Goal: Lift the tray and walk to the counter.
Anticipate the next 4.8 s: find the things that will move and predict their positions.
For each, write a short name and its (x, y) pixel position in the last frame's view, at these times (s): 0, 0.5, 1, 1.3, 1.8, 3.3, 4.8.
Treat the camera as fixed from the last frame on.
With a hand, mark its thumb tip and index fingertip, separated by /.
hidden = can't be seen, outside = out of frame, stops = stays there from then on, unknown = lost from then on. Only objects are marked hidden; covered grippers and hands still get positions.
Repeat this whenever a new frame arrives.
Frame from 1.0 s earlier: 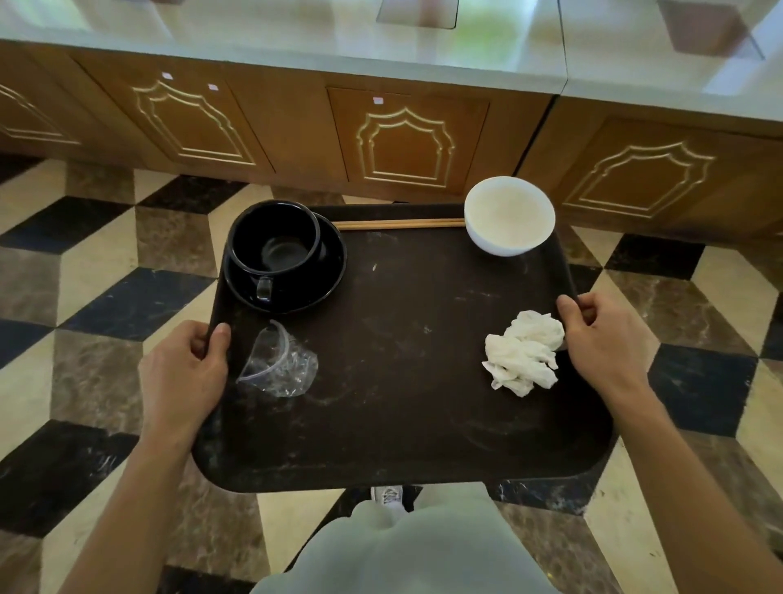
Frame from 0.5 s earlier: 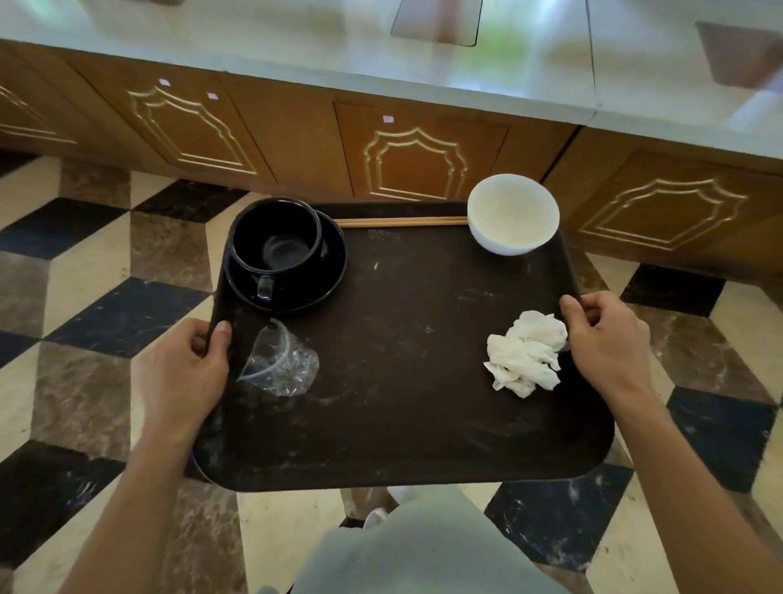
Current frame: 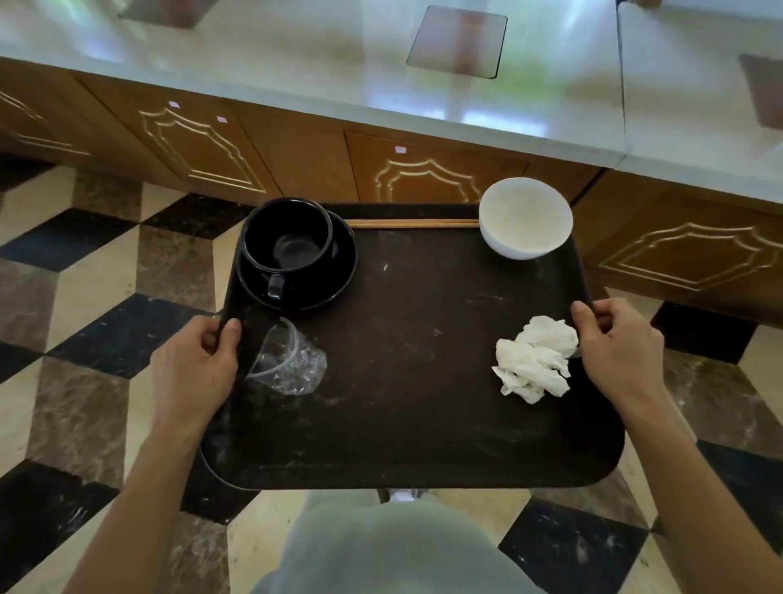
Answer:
dark rectangular serving tray: (411, 342) (378, 239) (349, 166) (363, 140) (404, 82) (430, 9) (447, 59)
left hand: (235, 319)/(233, 334) (232, 210)/(229, 225) (222, 129)/(219, 144) (244, 106)/(244, 119) (296, 57)/(293, 70) outside (378, 43)/(375, 52)
right hand: (580, 301)/(583, 311) (528, 212)/(532, 225) (486, 149)/(493, 163) (490, 125)/(496, 138) (517, 62)/(522, 78) (518, 2)/(519, 14) (520, 63)/(521, 71)

